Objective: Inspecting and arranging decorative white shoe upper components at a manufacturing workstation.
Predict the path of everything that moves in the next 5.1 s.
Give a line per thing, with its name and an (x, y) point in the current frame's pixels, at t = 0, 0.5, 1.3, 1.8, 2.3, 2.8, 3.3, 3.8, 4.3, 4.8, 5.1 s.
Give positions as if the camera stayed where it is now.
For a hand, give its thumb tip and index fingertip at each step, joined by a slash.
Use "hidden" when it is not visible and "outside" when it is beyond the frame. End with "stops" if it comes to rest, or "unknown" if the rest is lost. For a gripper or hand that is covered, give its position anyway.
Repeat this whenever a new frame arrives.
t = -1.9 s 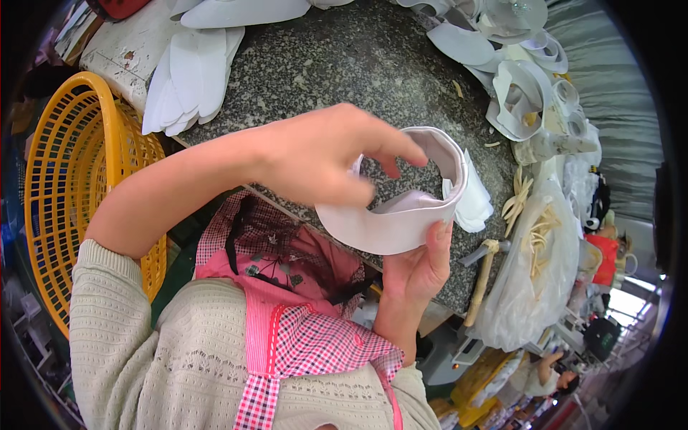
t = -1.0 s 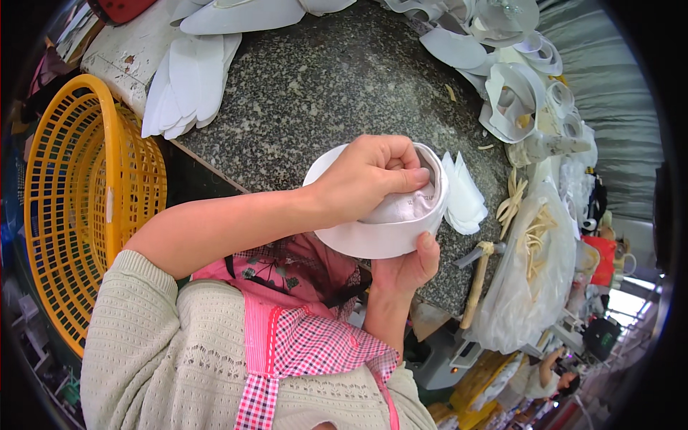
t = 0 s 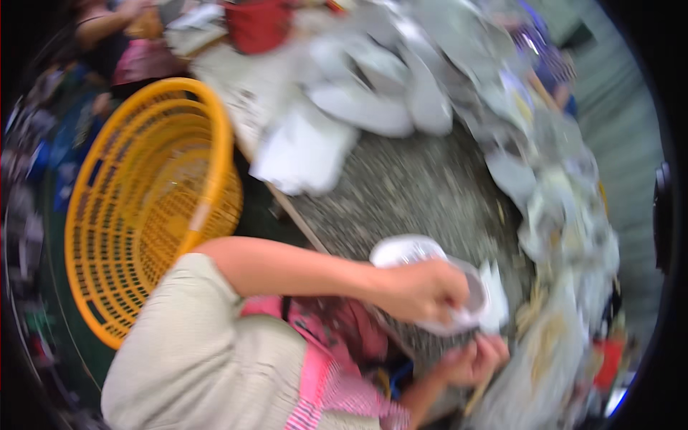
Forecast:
white shoe upper with rhinestone bow: (435, 274) (434, 322) (427, 308) (485, 275) (477, 213) (435, 252) (456, 254) (467, 248) (467, 249) (465, 252) (444, 231)
left hand: (444, 323)/(449, 310) (446, 344)/(447, 325) (438, 304)/(430, 300) (468, 257)/(473, 262) (417, 238)/(443, 229) (395, 242)/(413, 239) (400, 261)/(413, 251) (413, 266)/(413, 259) (413, 267)/(413, 262) (414, 268)/(414, 262) (400, 235)/(419, 244)
right hand: (472, 339)/(476, 342) (453, 338)/(468, 332) (444, 310)/(453, 313) (427, 395)/(472, 347) (439, 264)/(442, 249) (433, 277)/(438, 254) (443, 288)/(449, 267) (452, 289)/(451, 261) (446, 292)/(441, 271) (444, 288)/(456, 257) (425, 267)/(432, 252)

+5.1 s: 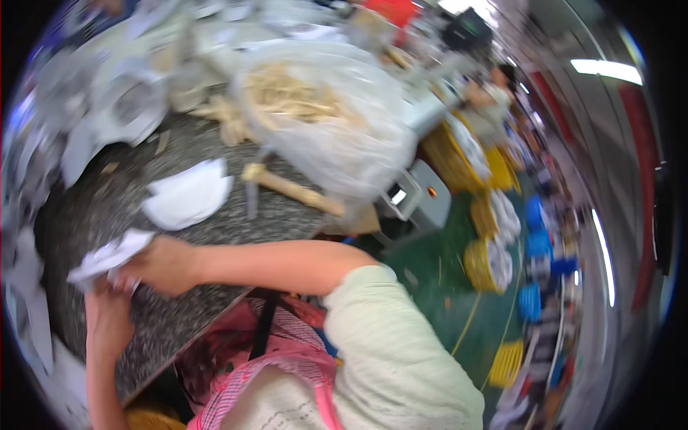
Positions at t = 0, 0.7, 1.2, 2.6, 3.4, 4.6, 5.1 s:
white shoe upper with rhinestone bow: (111, 258) (75, 244) (83, 253) (125, 254) (117, 253) (103, 299) (143, 296)
left hand: (117, 308)/(127, 284) (112, 308)/(105, 273) (111, 310)/(107, 279) (144, 310)/(137, 292) (136, 290)/(131, 290) (168, 309)/(141, 279) (211, 349)/(172, 305)
right hand: (143, 286)/(126, 280) (124, 277)/(124, 270) (123, 296)/(124, 288) (164, 290)/(141, 280) (148, 288)/(139, 277) (134, 272)/(105, 232) (159, 273)/(153, 227)

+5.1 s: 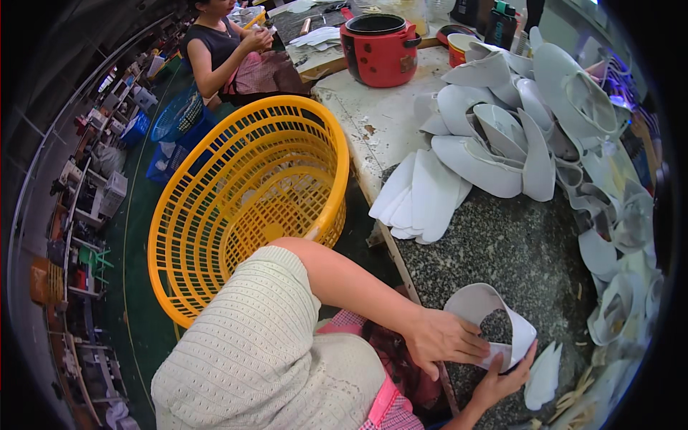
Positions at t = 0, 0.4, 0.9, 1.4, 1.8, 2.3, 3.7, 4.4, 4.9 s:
white shoe upper with rhinestone bow: (489, 325) (487, 338) (517, 301) (533, 304) (513, 360) (500, 383) outside outside hidden
left hand: (428, 379)/(479, 360) (407, 345)/(436, 338) (477, 278)/(503, 293) (496, 319)/(514, 318) (543, 321)/(528, 317) (544, 334)/(537, 339) outside (481, 394)/(482, 394) (487, 160)/(507, 158)
right hand: (504, 350)/(534, 344) (496, 347)/(544, 341) (517, 345)/(546, 334) (509, 333)/(513, 328) (546, 372)/(538, 365) outside outside outside (445, 391)/(453, 369)

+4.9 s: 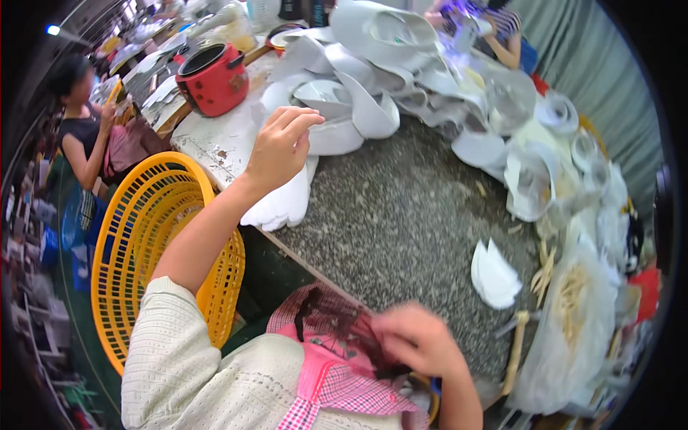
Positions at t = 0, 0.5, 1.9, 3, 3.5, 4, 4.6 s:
white shoe upper with rhinestone bow: (382, 32) (373, 22) (444, 189) (417, 243) stops
small white crescent toe stiffener: (495, 274) (495, 274) (495, 274) (503, 270) (501, 278) (446, 279) (408, 275)
left hand: (309, 134)/(323, 122) (405, 51)/(403, 31) (413, 237)/(423, 187) (466, 273)/(496, 258) (469, 271)/(486, 263) (425, 270)/(414, 271) (384, 270)/(374, 265)
right hand: (392, 339)/(381, 318) (407, 84)/(429, 67) (419, 224)/(419, 209) (471, 275)/(487, 264) (518, 280)/(526, 277) (462, 287)/(474, 276) (425, 279)/(435, 283)

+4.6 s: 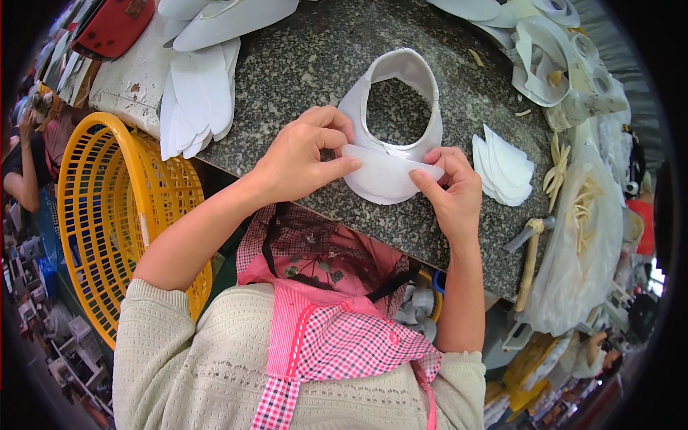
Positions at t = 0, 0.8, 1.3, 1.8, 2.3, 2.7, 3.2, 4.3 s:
white shoe upper with rhinestone bow: (391, 124) (391, 117) (426, 202) (445, 217) (406, 242) (384, 85) (501, 119) (419, 107)
small white crescent toe stiffener: (389, 172) (383, 155) hidden hidden hidden hidden hidden hidden
left hand: (353, 167)/(339, 161) (349, 153)/(359, 126) (387, 237)/(384, 208) (321, 147)/(397, 107) (390, 272)/(424, 245) (357, 29)/outside (403, 142)/(425, 72) (350, 39)/(356, 52)
right hand: (412, 173)/(426, 177) (423, 161)/(445, 151) (484, 191)/(482, 157) (464, 210)/(459, 173) (436, 216)/(438, 210) (438, 204)/(455, 201) (557, 159)/(528, 93) (432, 144)/(430, 123)

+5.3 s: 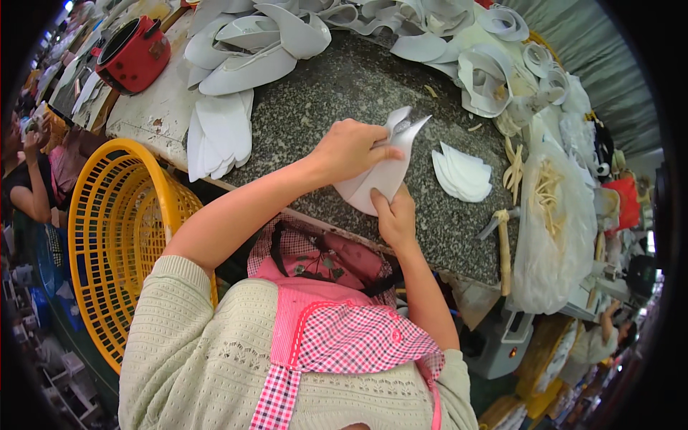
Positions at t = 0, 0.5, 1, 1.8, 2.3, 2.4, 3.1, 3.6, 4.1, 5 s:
white shoe upper with rhinestone bow: (382, 167) (375, 153) (366, 147) (366, 147) (366, 147) (366, 147) (366, 147) (366, 147) (366, 147) (357, 149)
long white heel stiffener: (220, 131) (220, 131) (229, 128) (115, 56) hidden hidden hidden (84, 68) (287, 39) (416, 199)
left hand: (394, 160)/(379, 151) (293, 85)/(291, 65) (225, 155)/(225, 143) (102, 57)/(110, 44) (119, 59)/(119, 55) (119, 61)/(120, 56) (131, 43)/(130, 45) (74, 62)/(77, 68) (234, 25)/(240, 29) (340, 178)/(343, 181)
right hand: (374, 193)/(371, 186) (379, 179)/(383, 168) (265, 180)/(253, 142) (242, 194)/(222, 163) (240, 194)/(221, 162) (240, 194)/(221, 162) (240, 193)/(221, 161) (241, 192)/(226, 165) (291, 95)/(317, 47) (401, 204)/(410, 195)

